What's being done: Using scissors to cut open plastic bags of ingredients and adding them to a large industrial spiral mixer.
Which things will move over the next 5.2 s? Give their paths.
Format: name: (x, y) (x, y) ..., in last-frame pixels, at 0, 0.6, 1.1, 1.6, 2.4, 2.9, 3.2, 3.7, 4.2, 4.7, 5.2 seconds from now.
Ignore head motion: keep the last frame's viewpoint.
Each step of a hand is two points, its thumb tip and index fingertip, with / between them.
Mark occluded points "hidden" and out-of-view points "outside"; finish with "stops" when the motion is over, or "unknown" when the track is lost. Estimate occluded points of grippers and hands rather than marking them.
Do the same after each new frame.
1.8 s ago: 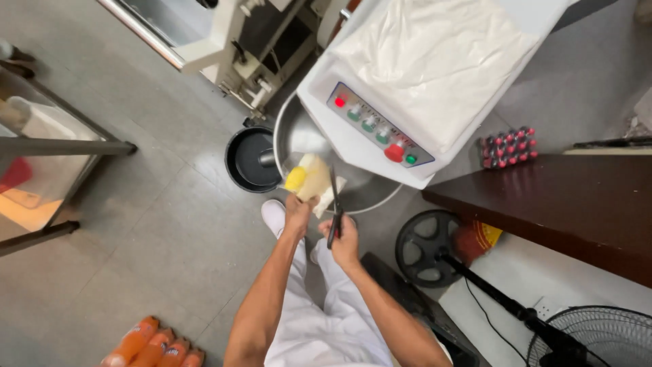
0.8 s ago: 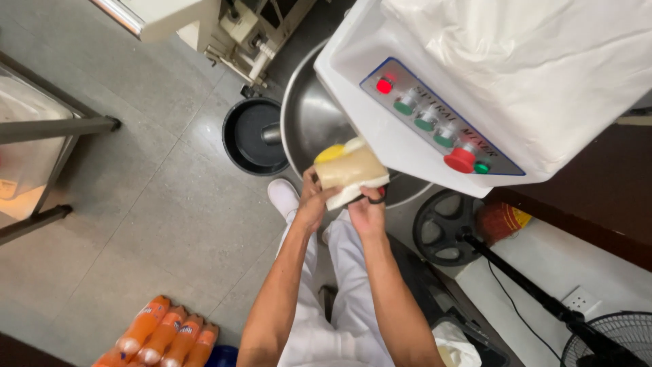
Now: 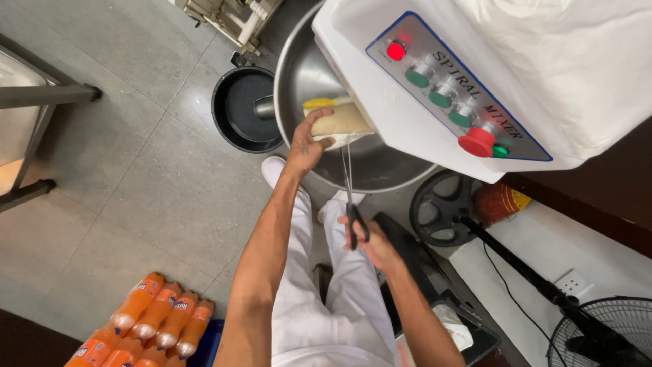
long scissors with black and red handles: (350, 202) (355, 172) (368, 184) (385, 151) (356, 119) (364, 125) (366, 123) (361, 114) (361, 118) (362, 124) (363, 125)
clear plastic bag of yellow and white ingredients: (338, 122) (340, 132) (334, 113) (330, 114) (339, 124) (350, 130) (352, 129) (358, 133) (353, 135) stops
left hand: (334, 140)/(330, 108) (338, 153)/(339, 137) (338, 134)/(343, 122) (323, 130)/(328, 125) (314, 122)/(319, 113) (338, 134)/(338, 126) (339, 131)/(339, 126) (333, 151)/(344, 142) (332, 135)/(333, 115) (332, 110)/(340, 127) (337, 140)/(343, 134)
right hand: (353, 223)/(341, 222) (364, 178)/(350, 192) (362, 204)/(367, 211) (400, 162)/(403, 151) (369, 130)/(375, 126) (374, 140)/(380, 132) (378, 143)/(383, 139) (384, 140)/(393, 132) (382, 149)/(387, 140) (382, 149)/(389, 131) (381, 150)/(389, 132)

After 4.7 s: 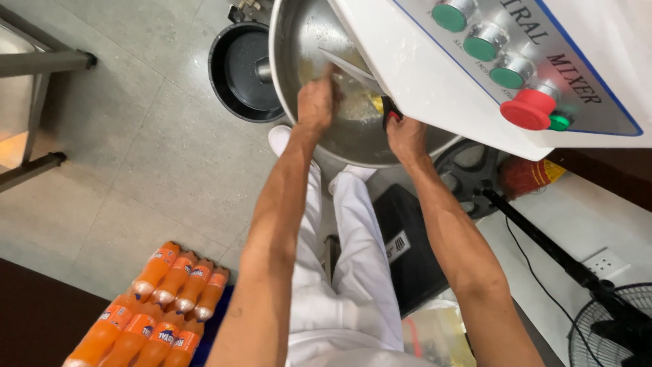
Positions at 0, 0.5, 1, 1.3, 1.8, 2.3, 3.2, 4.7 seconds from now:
long scissors with black and red handles: (371, 86) (371, 87) (374, 91) (377, 89) (343, 70) (370, 137) (393, 120) (391, 119)
clear plastic bag of yellow and white ingredients: (359, 104) (361, 103) (354, 103) (355, 114) (331, 93) (343, 95) (335, 92) (352, 108)
left hand: (333, 69)/(344, 89) (341, 106)/(349, 98) (314, 103)/(314, 82) (334, 93)/(336, 84) (350, 119)/(340, 106) (341, 83)/(330, 70) (337, 95)/(312, 84) (358, 120)/(328, 93)
right hand: (393, 115)/(403, 94) (393, 117)/(403, 95) (397, 120)/(409, 100) (377, 116)/(383, 103) (334, 104)/(344, 101) (375, 110)/(352, 113) (381, 114)/(391, 120) (369, 128)/(379, 127)

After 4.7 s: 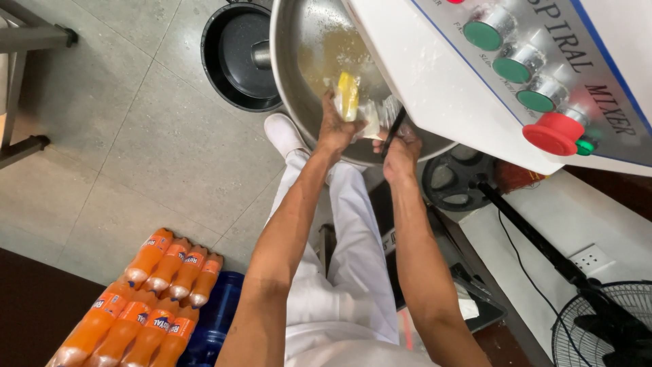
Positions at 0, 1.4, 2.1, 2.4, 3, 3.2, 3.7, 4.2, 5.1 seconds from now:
long scissors with black and red handles: (398, 120) (401, 119) (397, 118) (408, 129) (403, 148) (395, 133) (429, 230) outside hidden
clear plastic bag of yellow and white ingredients: (359, 107) (350, 102) (348, 95) (348, 90) (341, 95) (356, 115) (352, 215) outside outside
left hand: (364, 121)/(333, 91) (337, 118)/(320, 87) (347, 115)/(327, 84) (336, 113)/(317, 72) (336, 125)/(323, 95) (354, 148)/(340, 120) (320, 223)/(318, 203) (251, 348)/(333, 304) unknown
right hand: (375, 129)/(385, 128) (392, 118)/(396, 123) (382, 121)/(385, 123) (410, 112)/(407, 111) (382, 147)/(383, 148) (367, 128)/(380, 131) (377, 249)/(389, 249) outside unknown

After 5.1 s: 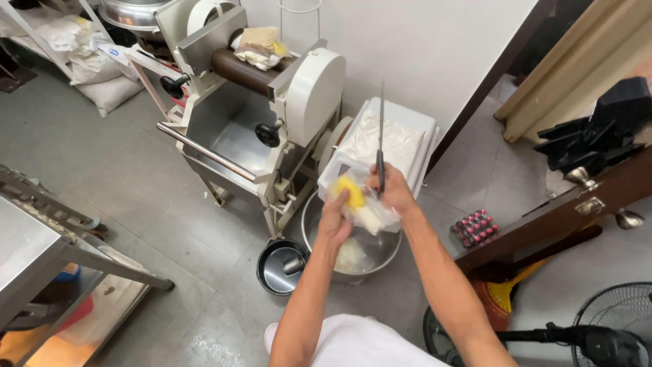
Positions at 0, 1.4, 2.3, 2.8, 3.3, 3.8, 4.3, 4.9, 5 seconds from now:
long scissors with black and red handles: (381, 148) (402, 154) (386, 227) (378, 238) (374, 236) (364, 239) stops
clear plastic bag of yellow and white ingredients: (354, 199) (348, 184) (312, 165) (322, 164) (318, 166) (316, 165) (313, 167) (319, 172) (321, 173)
left hand: (351, 184)/(346, 174) (349, 186)/(352, 179) (327, 172)/(328, 157) (336, 171)/(332, 155) (332, 172)/(330, 154) (328, 170)/(331, 157) (324, 174)/(328, 158) (331, 180)/(336, 165) (331, 180)/(337, 166)
right hand: (362, 185)/(366, 172) (376, 182)/(390, 174) (383, 258)/(381, 242) (377, 265)/(375, 257) (373, 262)/(372, 256) (376, 264)/(356, 264) (380, 267)/(358, 273) stops

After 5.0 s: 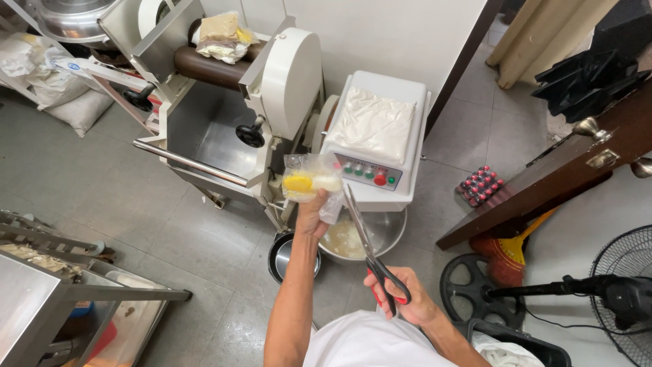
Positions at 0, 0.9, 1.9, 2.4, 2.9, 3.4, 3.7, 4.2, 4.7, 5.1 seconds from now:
long scissors with black and red handles: (369, 253) (367, 253) (370, 273) (366, 276) (366, 263) (367, 260) (368, 251) (396, 205) (379, 201) (397, 270)
clear plastic bag of yellow and white ingredients: (312, 183) (299, 195) (303, 208) (310, 212) (325, 214) (320, 212) (330, 224) (356, 228) (343, 226) (336, 198)
left hand: (324, 191)/(329, 172) (313, 210)/(320, 197) (309, 224)/(315, 195) (312, 232)/(321, 206) (327, 229)/(335, 204) (319, 222)/(326, 197) (324, 235)/(339, 198) (358, 247)/(361, 217) (328, 196)/(332, 202) (319, 176)/(327, 189)
right hand: (386, 281)/(366, 285) (382, 282)/(374, 286) (399, 310)/(380, 312) (383, 306)/(375, 311) (382, 287)/(371, 295) (388, 283)/(374, 294) (388, 276)/(373, 287) (372, 218)/(383, 208) (356, 231)/(368, 222) (418, 296)/(388, 289)

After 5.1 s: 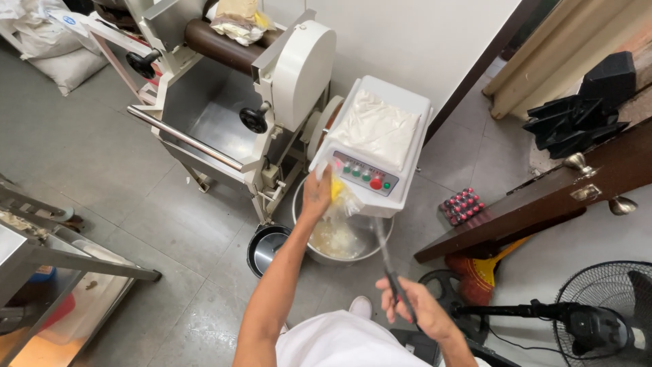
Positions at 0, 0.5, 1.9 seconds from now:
long scissors with black and red handles: (389, 267) (374, 260) (407, 218)
clear plastic bag of yellow and white ingredients: (339, 191) (344, 187) (362, 236)
left hand: (327, 166)/(331, 180) (342, 164)/(347, 174) (359, 224)/(366, 230)
right hand: (409, 293)/(377, 286) (385, 291)/(365, 288) (381, 237)/(391, 234)

